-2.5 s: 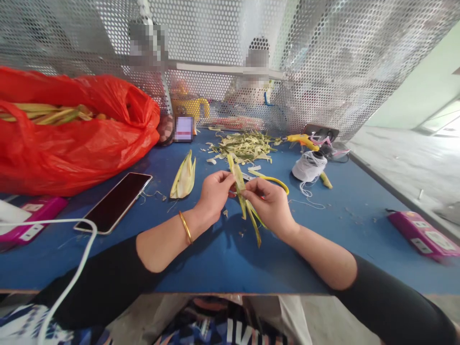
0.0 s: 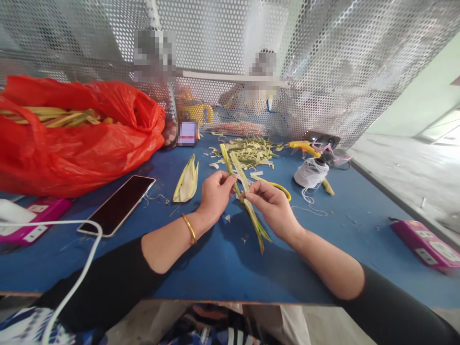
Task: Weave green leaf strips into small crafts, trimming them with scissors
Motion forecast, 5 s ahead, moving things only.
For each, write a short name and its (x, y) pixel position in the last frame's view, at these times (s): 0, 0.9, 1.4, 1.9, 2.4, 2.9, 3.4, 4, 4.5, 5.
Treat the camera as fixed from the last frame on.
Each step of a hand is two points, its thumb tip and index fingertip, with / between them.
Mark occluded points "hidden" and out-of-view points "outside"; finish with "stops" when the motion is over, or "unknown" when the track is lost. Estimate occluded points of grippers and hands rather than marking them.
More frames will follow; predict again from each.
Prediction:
bunch of green leaf strips: (234, 173) (238, 166) (253, 172) (224, 156) (260, 180) (308, 156) (257, 189) (233, 171) (227, 168) (227, 167)
left hand: (237, 176)/(234, 184) (242, 176)/(239, 182) (253, 184)/(247, 192) (236, 170)/(234, 178) (259, 199)/(255, 207) (233, 173)/(234, 179) (264, 195)/(256, 205) (257, 185)/(246, 195) (244, 174)/(238, 181) (249, 177)/(248, 180)
right hand: (245, 193)/(251, 199) (247, 190)/(253, 195) (248, 184)/(247, 191) (261, 175)/(266, 181) (258, 176)/(258, 185) (296, 153)/(299, 167) (256, 179)/(266, 192) (253, 187)/(259, 202) (252, 186)/(256, 190) (245, 190)/(244, 198)

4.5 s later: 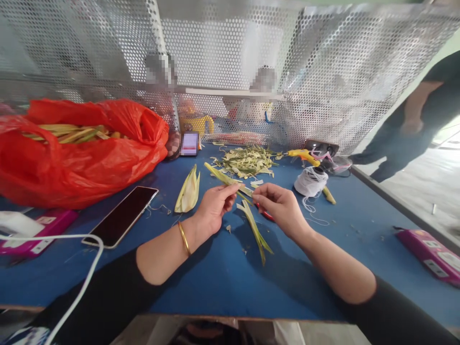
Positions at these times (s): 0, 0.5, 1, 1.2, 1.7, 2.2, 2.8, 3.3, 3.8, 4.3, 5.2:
bunch of green leaf strips: (226, 179) (227, 178) (229, 182) (238, 180) (248, 197) (237, 220) (223, 182) (239, 187) (241, 192) (240, 189) (237, 186)
green leaf strip: (255, 231) (255, 231) (255, 231) (255, 231) (255, 231) (255, 231) (256, 231) (250, 220) (241, 216) (244, 205) (249, 200)
left hand: (244, 185)/(237, 191) (248, 187)/(247, 190) (251, 189)/(249, 196) (253, 195)/(245, 206) (246, 200)/(247, 211) (256, 201)/(258, 207) (234, 175)/(231, 189) (237, 191)/(241, 199) (238, 199)/(240, 210) (240, 195)/(236, 207) (242, 190)/(237, 200)
right hand: (251, 196)/(255, 200) (245, 200)/(244, 208) (247, 197)/(254, 213) (256, 192)/(258, 205) (258, 192)/(258, 199) (253, 193)/(256, 202) (244, 215)/(253, 213) (251, 210)/(254, 213) (252, 220)/(249, 225) (248, 206)/(246, 201) (254, 199)/(247, 196)

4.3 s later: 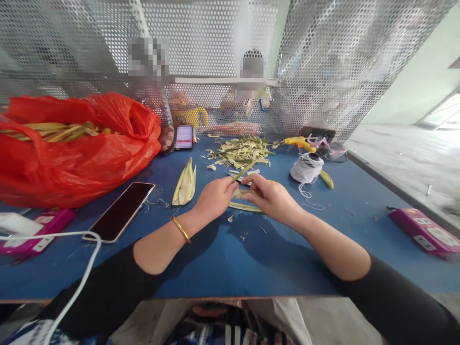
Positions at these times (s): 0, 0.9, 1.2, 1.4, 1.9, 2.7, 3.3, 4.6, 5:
bunch of green leaf strips: (236, 178) (233, 175) (232, 176) (231, 175) (227, 188) (241, 197) (227, 177) (233, 205) (235, 200)
green leaf strip: (240, 194) (244, 189) (242, 187) (243, 185) (239, 205) (246, 192) hidden hidden hidden
green leaf strip: (247, 208) (247, 208) (247, 208) (247, 208) (247, 208) (247, 208) (247, 208) (234, 212) hidden
left hand: (236, 184)/(233, 196) (238, 179)/(233, 190) (237, 179)/(236, 188) (238, 177)/(233, 188) (238, 176)/(240, 194) (250, 182)/(250, 205) (233, 175)/(230, 188) (239, 194)/(242, 202) (244, 195)/(244, 204)
right hand: (244, 195)/(242, 191) (250, 187)/(243, 185) (252, 183)/(248, 187) (255, 179)/(254, 185) (249, 191)/(250, 200) (251, 182)/(256, 187) (251, 194)/(255, 194) (243, 198)/(246, 203) (242, 199)/(244, 201)

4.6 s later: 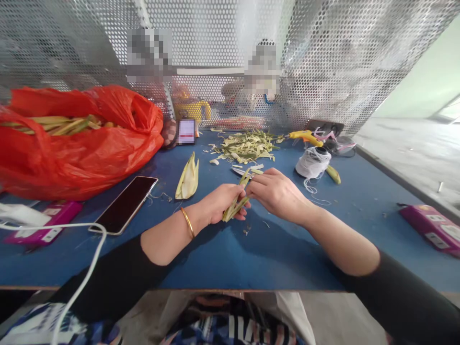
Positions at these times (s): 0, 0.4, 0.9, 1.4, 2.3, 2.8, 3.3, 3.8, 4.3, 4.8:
bunch of green leaf strips: (236, 199) (239, 194) (240, 186) (242, 184) (251, 179) (241, 201) (246, 186) (239, 180) (240, 188) (226, 194)
piece of white thread: (318, 200) (318, 200) (318, 200) (318, 200) (318, 200) (318, 200) (318, 200) (318, 200) (312, 204) (262, 169)
left hand: (243, 188)/(246, 197) (247, 190)/(247, 199) (242, 181)/(243, 192) (241, 179)/(241, 192) (252, 180)/(248, 199) (255, 182)/(253, 196) (251, 183)/(248, 200) (243, 182)/(244, 191) (247, 188)/(246, 196) (240, 174)/(244, 178)
right hand: (247, 192)/(249, 197) (245, 193)/(248, 195) (245, 182)/(254, 192) (267, 166)/(267, 171) (254, 173)/(259, 178) (254, 176)/(259, 180) (249, 180)/(256, 185) (307, 166)/(305, 166) (311, 200)/(311, 203) (261, 173)/(265, 171)

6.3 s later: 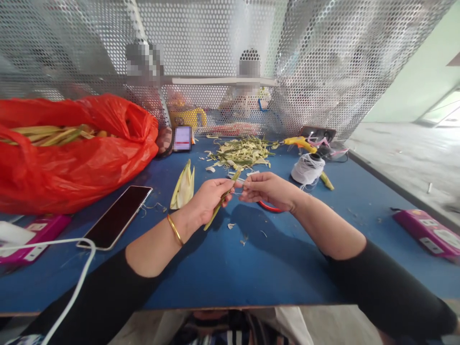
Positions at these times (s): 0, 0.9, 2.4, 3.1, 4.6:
bunch of green leaf strips: (221, 201) (220, 198) (234, 193) (242, 184) (240, 179)
piece of white thread: (238, 189) (241, 181) (235, 193) (245, 186) (241, 176)
left hand: (236, 183)/(242, 187) (238, 181)/(237, 184) (239, 198)/(239, 201) (242, 187)/(241, 189) (239, 180)/(237, 185)
right hand: (240, 188)/(244, 189) (245, 177)/(254, 178) (238, 189)/(242, 196) (241, 182)/(246, 181) (243, 175)/(247, 180)

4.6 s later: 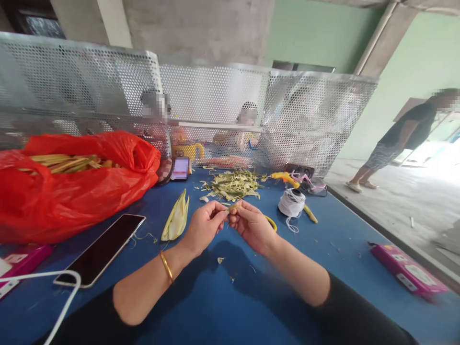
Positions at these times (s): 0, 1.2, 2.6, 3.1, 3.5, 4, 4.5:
bunch of green leaf strips: (230, 211) (235, 220) (212, 233) (211, 239) (210, 239) (210, 241) (208, 248)
piece of white thread: (229, 211) (236, 220) (229, 214) (225, 217) (225, 216) hidden hidden
left hand: (229, 212)/(228, 216) (232, 225)/(232, 227) (229, 216)/(228, 219) (229, 219)/(228, 220) (227, 216)/(228, 218) (222, 217)/(224, 218) (219, 208)/(224, 223)
right hand: (233, 207)/(237, 212) (233, 210)/(240, 217) (231, 212)/(235, 219) (228, 217)/(230, 226) (228, 210)/(230, 216) (224, 222)/(218, 224) (222, 228)/(216, 234)

